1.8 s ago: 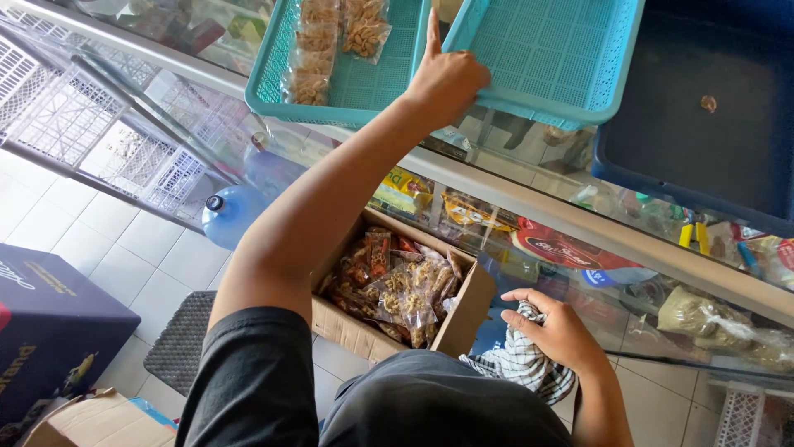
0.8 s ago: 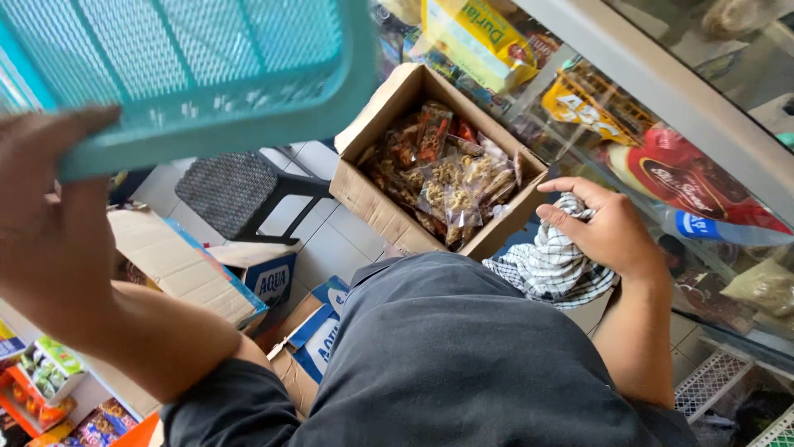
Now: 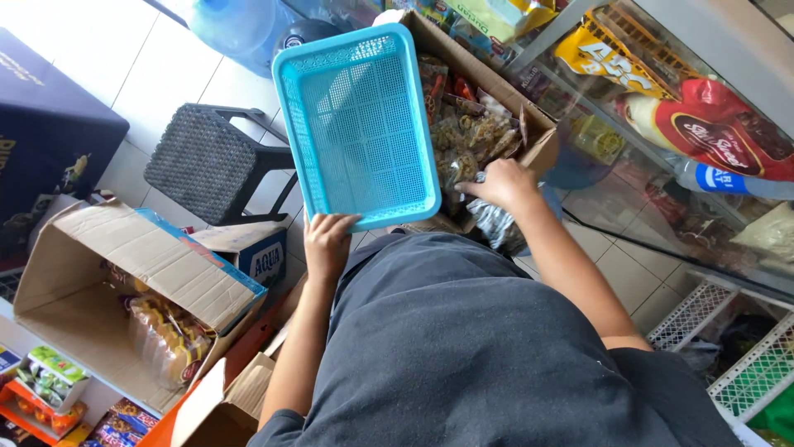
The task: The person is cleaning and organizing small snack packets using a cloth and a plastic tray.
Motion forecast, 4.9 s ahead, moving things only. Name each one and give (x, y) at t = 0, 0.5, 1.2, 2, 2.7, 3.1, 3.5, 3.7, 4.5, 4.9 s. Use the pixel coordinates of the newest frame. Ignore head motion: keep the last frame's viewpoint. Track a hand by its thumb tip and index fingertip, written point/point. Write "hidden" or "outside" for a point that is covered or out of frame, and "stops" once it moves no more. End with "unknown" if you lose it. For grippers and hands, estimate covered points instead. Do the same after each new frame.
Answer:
light blue plastic mesh tray: (356, 128) (370, 141) (370, 141) (370, 141) (379, 154) (380, 148) (373, 145) (371, 145) (369, 156) (369, 156)
black and white checkered cloth: (495, 221) (507, 193) (416, 156) (375, 157) (379, 165) (423, 185) (534, 192) (493, 175) (463, 192) (391, 200)
small clear snack packet: hidden (464, 137) (376, 182) (344, 92) (330, 109) (321, 109) stops
small clear snack packet: hidden hidden hidden hidden hidden hidden hidden hidden (401, 176) (366, 189)
left hand: (352, 225)/(357, 217) (376, 229)/(370, 202) (366, 171)/(379, 156) (327, 164)/(290, 138) (341, 179)/(316, 151) (333, 172)/(315, 151) (324, 171)/(305, 145) (323, 171)/(302, 149) (389, 171)/(403, 145) (347, 179)/(364, 162)
right hand: (464, 189)/(498, 192) (494, 150)/(494, 135) (373, 173)/(374, 159) (345, 96)/(352, 90) (344, 105)/(355, 104) (398, 146)/(405, 126) (524, 145)/(521, 128) (478, 140)/(470, 111) (440, 143)/(445, 137) (387, 203)/(373, 185)

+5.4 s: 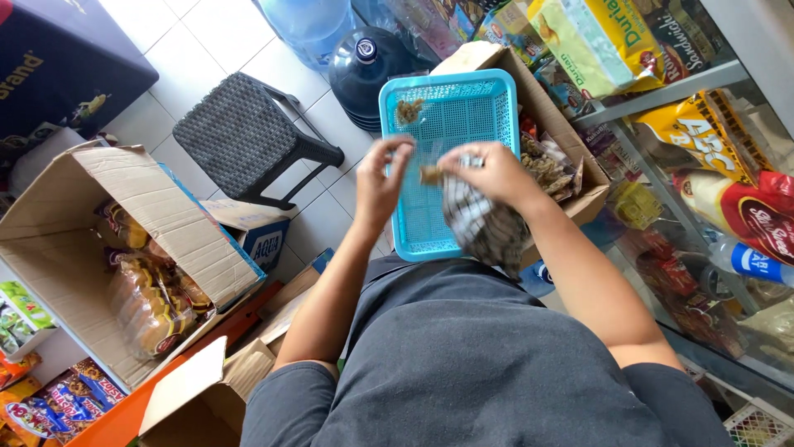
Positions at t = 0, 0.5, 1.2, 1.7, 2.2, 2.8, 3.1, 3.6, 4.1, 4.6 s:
black and white checkered cloth: (481, 217) (444, 181) (564, 237) (575, 218) (562, 247) (490, 163) (528, 233) (481, 220) (453, 205) (619, 261)
small clear snack packet: (431, 174) (409, 120) stops
small clear snack packet: hidden hidden hidden hidden (557, 196) (457, 190) (457, 216) (435, 169) (420, 141) (414, 128)
left hand: (418, 158)/(412, 150) (402, 131)/(384, 64) (411, 135)/(379, 61) (417, 151)/(366, 99) (514, 198)/(523, 156) (428, 169)/(447, 144) (438, 182)/(460, 188) (419, 166)/(412, 144) (422, 165)/(396, 100) (422, 157)/(408, 97)
right hand: (445, 169)/(441, 164) (418, 117)/(422, 112) (563, 201)/(566, 184) (582, 182)/(576, 166) (575, 200)/(573, 198) (468, 225)/(464, 197) (529, 206)/(522, 193) (451, 179)/(450, 173) (432, 150)/(446, 145) (624, 219)/(634, 207)

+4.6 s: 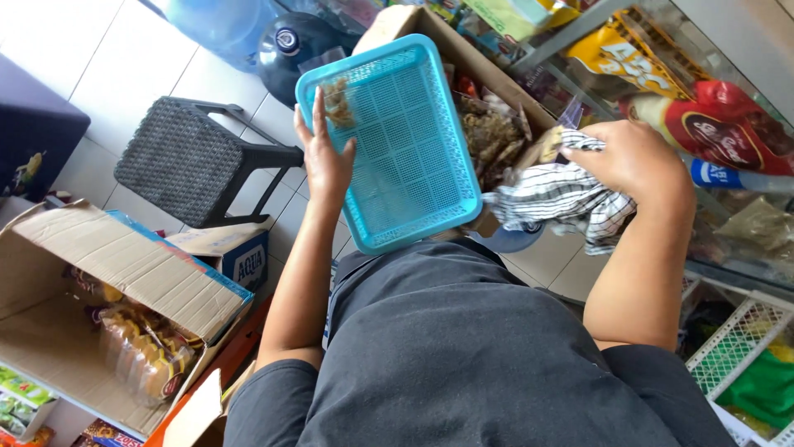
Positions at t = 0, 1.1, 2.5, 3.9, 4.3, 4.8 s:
light blue plastic mesh tray: (390, 143) (377, 152) (367, 150) (418, 240) stops
black and white checkered cloth: (564, 199) (533, 195) (371, 172) (530, 186) (515, 189) (487, 171)
small clear snack packet: (555, 139) (477, 178) (312, 123) (361, 145) stops
small clear snack packet: hidden hidden hidden (499, 153) (447, 174) (422, 155)
left hand: (353, 145)/(316, 88) (351, 195)/(316, 160) (332, 139)/(280, 76) (344, 146)/(297, 101) (438, 165)/(457, 147) (401, 150)/(427, 132)
right hand: (558, 157)/(567, 142) (513, 172)/(510, 151) (339, 123)/(346, 109) (526, 157)/(526, 141) (497, 163)/(507, 146) (501, 176)/(491, 137)

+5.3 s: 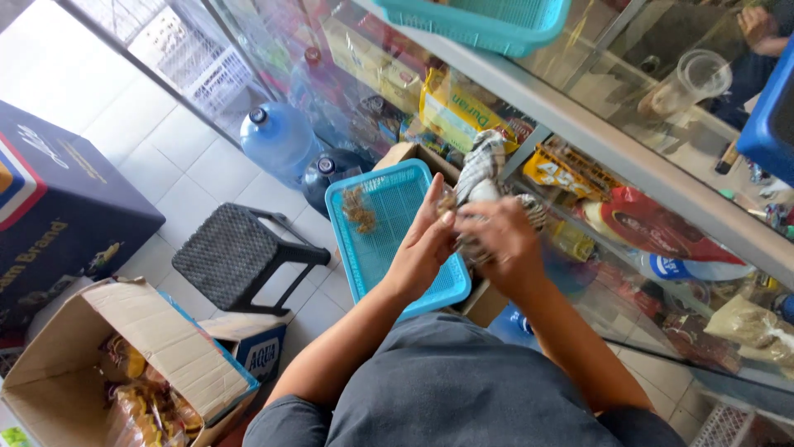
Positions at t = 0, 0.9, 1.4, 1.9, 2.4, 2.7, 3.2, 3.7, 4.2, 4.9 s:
teal plastic tray with rows of snack packets: (471, 12) (471, 12) (471, 12) outside (401, 65) (358, 172) (361, 212) (356, 205) (372, 205) (355, 207)
black and white checkered cloth: (486, 180) (510, 236) (463, 192) (522, 239) (550, 235) (512, 194) (427, 205) (427, 207) (424, 221) (421, 215)
small clear snack packet: (447, 205) (437, 180) (408, 131) (508, 180) (564, 168) (465, 160) (410, 182) (383, 192) (386, 208) (375, 202)
left hand: (442, 218)/(440, 181) (409, 191)/(422, 144) (373, 146)/(379, 95) (416, 33)/(365, 42) (341, 151)/(342, 146) (296, 259)/(300, 238) (324, 286)/(320, 268) (335, 271)/(327, 257) (337, 272)/(313, 249) (298, 271)/(291, 255)
right hand: (464, 234)/(463, 219) (471, 205)/(460, 178) (427, 148)/(422, 127) (533, 189)/(532, 175) (587, 172)/(588, 156) (486, 165)/(488, 127) (379, 199)/(375, 178) (386, 195)/(387, 175) (389, 206)/(385, 188) (384, 199)/(380, 181)

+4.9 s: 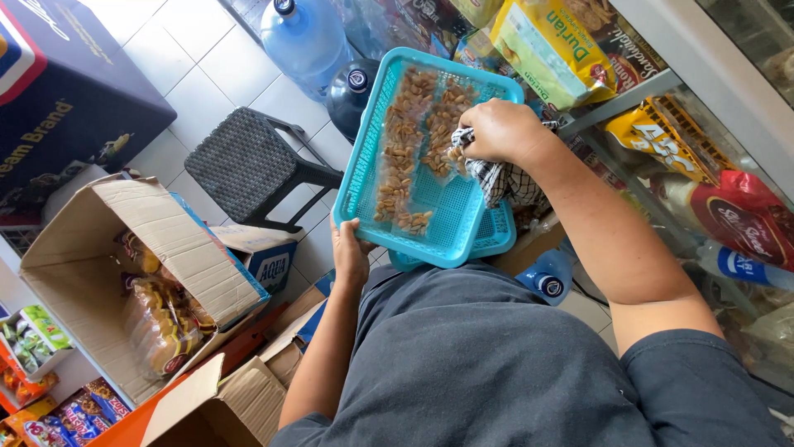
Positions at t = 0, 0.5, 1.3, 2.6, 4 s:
teal plastic tray with rows of snack packets: (429, 156) (444, 153) (453, 151) (453, 151) (444, 154)
black and white checkered cloth: (509, 178) (518, 171) (580, 196) (522, 177) (489, 244)
small clear snack packet: (413, 221) (413, 221) (413, 221) (413, 221) (418, 206)
left hand: (356, 221)/(347, 200) (373, 218)/(364, 201) (454, 154)/(461, 129) (455, 141)/(459, 135) (371, 186)/(367, 145)
right hand: (469, 153)/(465, 130) (480, 148)/(478, 125) (549, 169)/(556, 152) (483, 133)/(488, 120) (433, 216)/(450, 203)

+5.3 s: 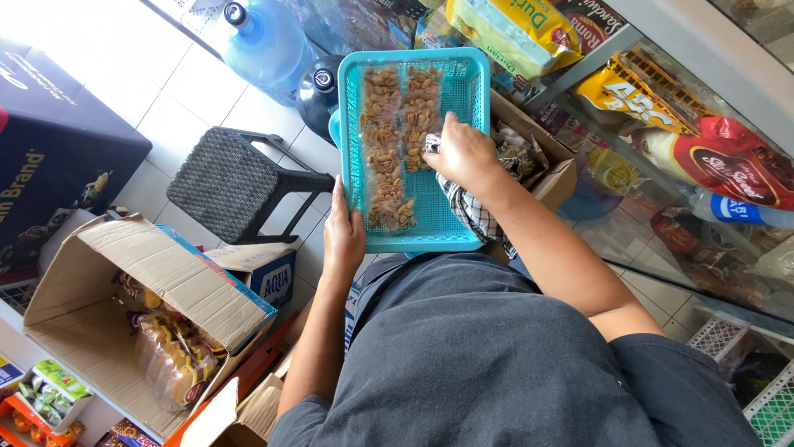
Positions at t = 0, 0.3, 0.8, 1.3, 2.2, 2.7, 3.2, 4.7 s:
black and white checkered cloth: (471, 202) (473, 199) (475, 184) (568, 221) (549, 210) (587, 243) (583, 241) (498, 229)
small clear snack packet: hidden hidden hidden hidden hidden (560, 204) (540, 223) (449, 171)
left hand: (353, 210)/(334, 175) (382, 206)/(345, 166) (397, 224)/(356, 171) (397, 212)/(358, 163) (366, 190)/(327, 160) (421, 204)/(412, 167) (528, 212)/(549, 200) (427, 197)/(413, 170)
right hand: (433, 156)/(453, 132) (424, 160)/(448, 136) (439, 127)/(448, 87) (549, 181)/(530, 166) (537, 162)/(531, 164) (588, 212)/(594, 205) (573, 233)/(587, 210) (468, 181)/(467, 170)

